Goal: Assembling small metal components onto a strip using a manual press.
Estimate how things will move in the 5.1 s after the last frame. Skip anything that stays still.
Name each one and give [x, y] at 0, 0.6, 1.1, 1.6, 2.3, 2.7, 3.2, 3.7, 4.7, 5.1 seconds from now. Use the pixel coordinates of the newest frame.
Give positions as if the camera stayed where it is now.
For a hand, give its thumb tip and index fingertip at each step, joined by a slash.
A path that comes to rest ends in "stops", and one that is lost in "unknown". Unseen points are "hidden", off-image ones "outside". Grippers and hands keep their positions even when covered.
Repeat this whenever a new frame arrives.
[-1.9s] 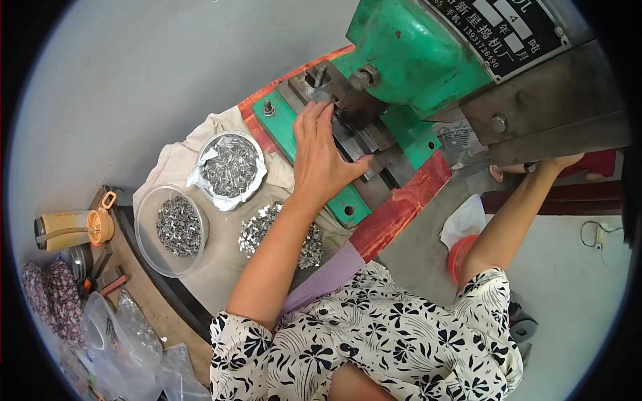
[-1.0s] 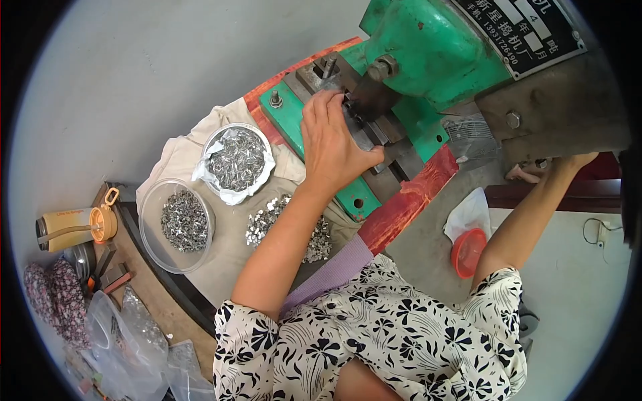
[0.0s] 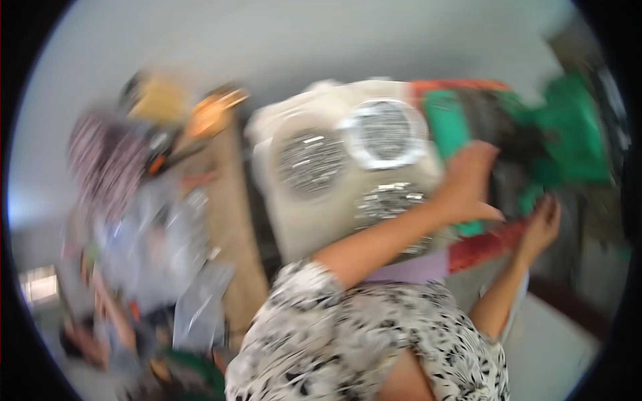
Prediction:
slotted dark metal jig bar: [496, 185] [520, 169] [522, 184] [517, 219] [447, 202] [414, 192] [332, 160] [394, 244] [370, 282] [368, 282]
flat dark metal cover strip: hidden hidden hidden hidden hidden [409, 194] [364, 164] [456, 261] [463, 243] [463, 243]
left hand: [496, 222]/[489, 150] [512, 204]/[507, 148] [515, 182]/[510, 147] [517, 211]/[507, 202] [431, 218]/[423, 205] [391, 212]/[388, 191] [314, 171]/[318, 150] [365, 248]/[369, 239] [352, 279]/[350, 271] [357, 271]/[358, 266]
right hand: [549, 197]/[551, 192] [542, 176]/[540, 167] [523, 199]/[528, 195] [526, 247]/[531, 239] [476, 213]/[468, 202] [443, 192]/[440, 170] [380, 177]/[385, 151] [480, 255]/[479, 253] [384, 270]/[382, 263] [385, 271]/[384, 264]

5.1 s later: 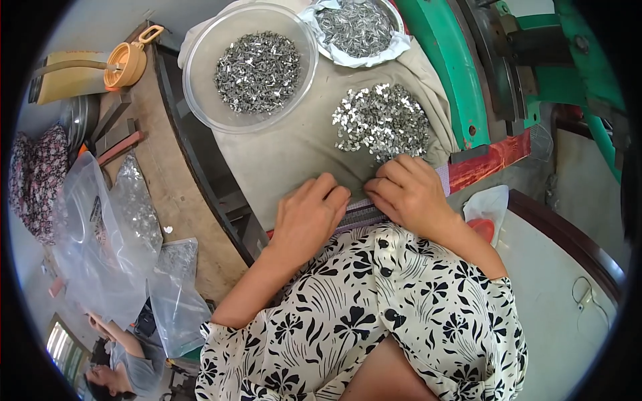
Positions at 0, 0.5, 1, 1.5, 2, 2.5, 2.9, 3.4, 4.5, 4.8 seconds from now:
left hand: [341, 203]/[341, 197] [340, 205]/[339, 198] [338, 206]/[334, 201] [359, 106]/[352, 100] [349, 147]/[350, 137] [338, 161]/[337, 153] [324, 191]/[322, 183] [345, 227]/[343, 211] [342, 213]/[339, 206] [345, 218]/[344, 210]
right hand: [375, 197]/[373, 188] [391, 157]/[392, 152] [364, 127]/[349, 113] [394, 174]/[386, 160] [375, 177]/[363, 167] [387, 181]/[383, 173] [377, 177]/[376, 172] [397, 172]/[396, 164] [372, 185]/[370, 178] [372, 206]/[372, 199]

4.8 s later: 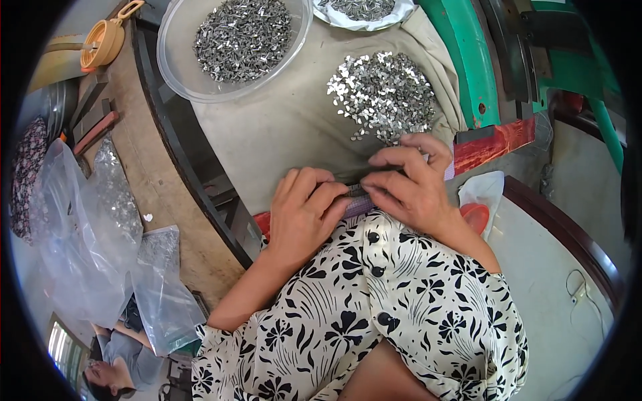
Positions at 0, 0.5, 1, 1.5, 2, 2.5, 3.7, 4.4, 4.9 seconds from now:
slotted dark metal jig bar: [354, 190] [366, 187] [365, 187] [366, 186] [364, 187] [362, 189] [374, 184] stops
left hand: [340, 200]/[339, 191] [339, 189]/[336, 182] [353, 200]/[351, 190] [350, 202]/[349, 191] [349, 206]/[346, 192] [348, 204]/[346, 190] [326, 162]/[321, 155] stops
right hand: [370, 187]/[371, 180] [375, 148]/[373, 139] [381, 172]/[381, 167] [368, 143]/[363, 135] [364, 159]/[366, 150] [380, 186]/[379, 178] [390, 192]/[389, 184] [356, 140]/[356, 133] [359, 145]/[361, 139]

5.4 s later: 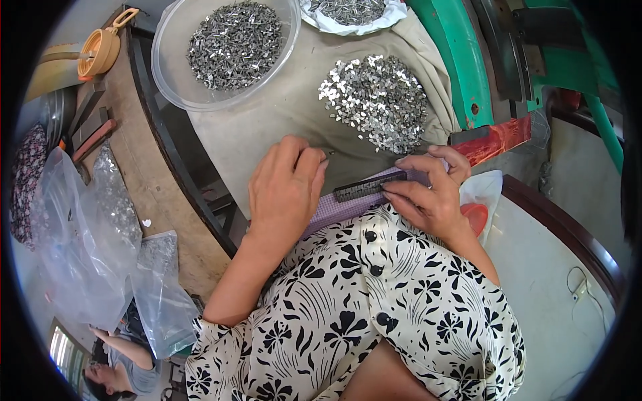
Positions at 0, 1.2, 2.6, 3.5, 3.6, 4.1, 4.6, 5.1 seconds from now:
left hand: [321, 166]/[315, 160] [346, 201]/[346, 192] [356, 202]/[357, 189] [364, 198]/[364, 185] [364, 198]/[365, 185] [368, 199]/[371, 187] [367, 198]/[368, 186] [366, 198]/[363, 187]
right hand: [388, 196]/[394, 189] [348, 158]/[349, 150] [376, 162]/[378, 155] [384, 157]/[386, 152] [384, 157]/[386, 152] [394, 189]/[391, 180] [392, 158]/[391, 150] [390, 173]/[389, 165]

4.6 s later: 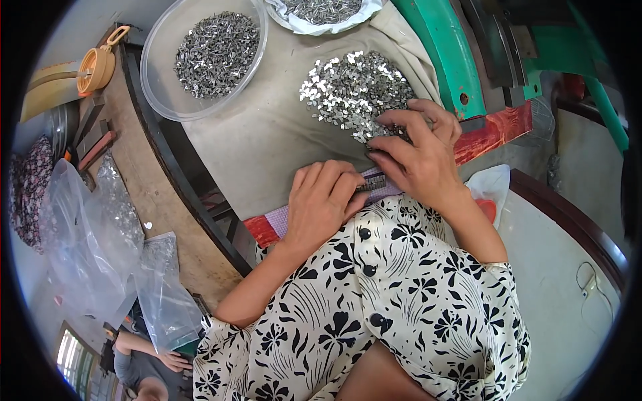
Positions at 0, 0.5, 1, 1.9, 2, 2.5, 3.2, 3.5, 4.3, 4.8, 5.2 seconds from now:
slotted dark metal jig bar: [366, 184] [367, 183] [361, 186] [359, 186] [359, 187] [361, 186] [363, 186] [350, 189] stops
left hand: [359, 197]/[358, 184] [358, 197]/[354, 185] [357, 201]/[351, 179] [352, 202]/[347, 183] [353, 203]/[348, 184] [352, 201]/[348, 182] [358, 203]/[354, 181] [331, 209]/[326, 187] [314, 213]/[314, 199] [315, 213]/[323, 193] [322, 211]/[319, 194]
right hand: [382, 154]/[379, 147] [382, 170]/[378, 162] [393, 170]/[393, 161] [386, 178]/[386, 170] [385, 187]/[384, 179] [376, 159]/[371, 153] [390, 190]/[390, 182] [392, 192]/[394, 184] [395, 197]/[388, 189] [381, 199]/[369, 191] [384, 194]/[378, 187]

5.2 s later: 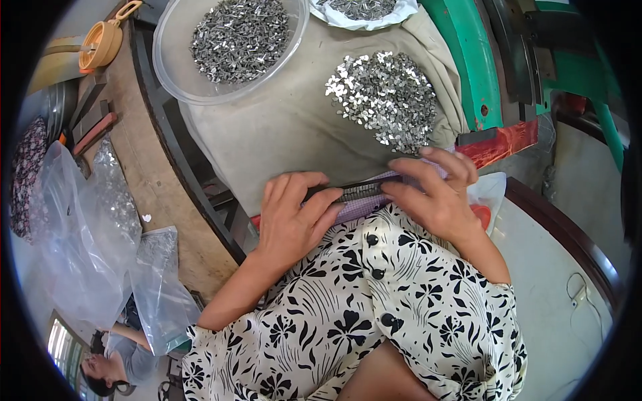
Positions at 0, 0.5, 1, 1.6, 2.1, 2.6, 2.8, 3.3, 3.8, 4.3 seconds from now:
slotted dark metal jig bar: [361, 190] [361, 191] [364, 191] [363, 189] [354, 174] [361, 174] [361, 175] [335, 181] [359, 177] [354, 178]
left hand: [334, 211]/[334, 193] [324, 211]/[323, 192] [324, 211]/[322, 190] [321, 211]/[325, 197] [314, 199]/[312, 178] [323, 197]/[319, 180] stops
right hand: [398, 197]/[393, 190] [404, 205]/[392, 197] [405, 195]/[406, 187] [403, 194]/[401, 180] [395, 178]/[395, 164] [400, 180]/[402, 164] [396, 184]/[401, 167] [356, 191]/[354, 183] [361, 153]/[354, 151] [379, 169]/[382, 162]

